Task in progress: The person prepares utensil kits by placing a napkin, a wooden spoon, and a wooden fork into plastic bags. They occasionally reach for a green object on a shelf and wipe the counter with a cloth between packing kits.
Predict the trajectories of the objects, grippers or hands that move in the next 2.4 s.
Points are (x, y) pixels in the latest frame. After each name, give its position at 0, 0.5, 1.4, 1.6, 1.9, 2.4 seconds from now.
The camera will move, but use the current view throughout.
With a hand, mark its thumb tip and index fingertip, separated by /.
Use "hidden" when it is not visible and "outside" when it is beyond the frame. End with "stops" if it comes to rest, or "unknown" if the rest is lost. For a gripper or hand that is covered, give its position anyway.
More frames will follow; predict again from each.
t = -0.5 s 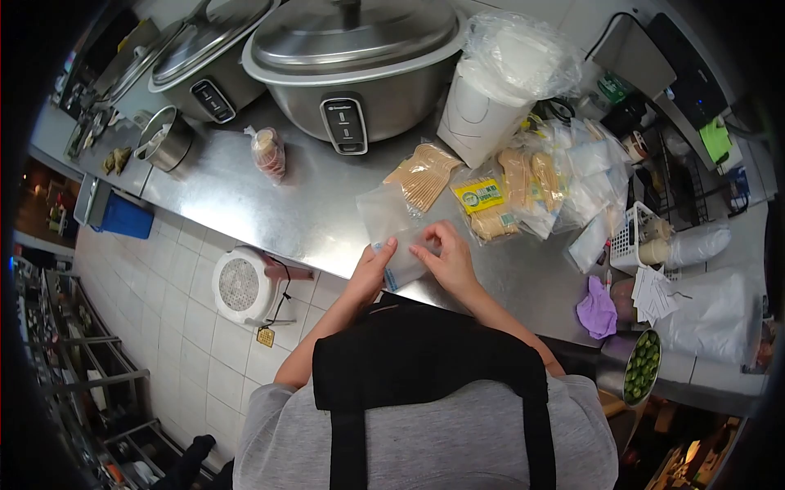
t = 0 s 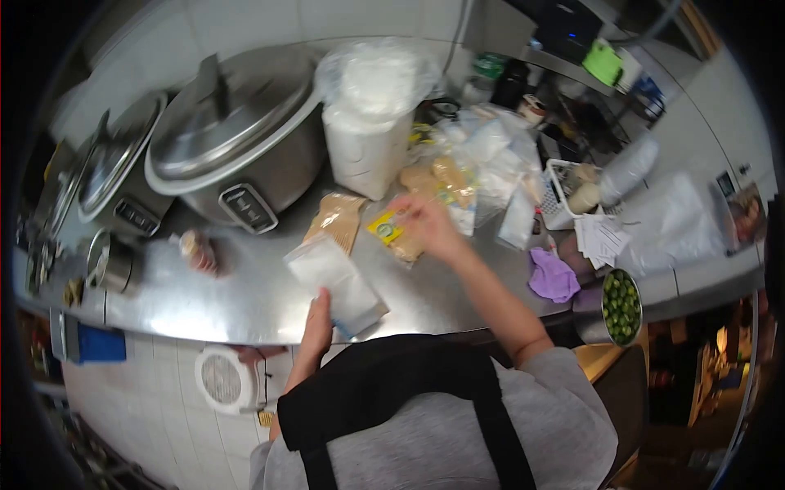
clear plastic bag with white napkin: (336, 285) (324, 291) (328, 288) (329, 288) (325, 271) (327, 273)
left hand: (320, 286)/(336, 290) (303, 288)/(317, 289) (309, 289)/(327, 285) (309, 287)/(323, 284) (308, 273)/(325, 279) (317, 271)/(338, 275)
right hand: (399, 220)/(396, 210) (620, 45)/(620, 60) (626, 53)/(625, 56) (621, 59)/(616, 62) (627, 80)/(627, 85) (338, 260)/(324, 227)

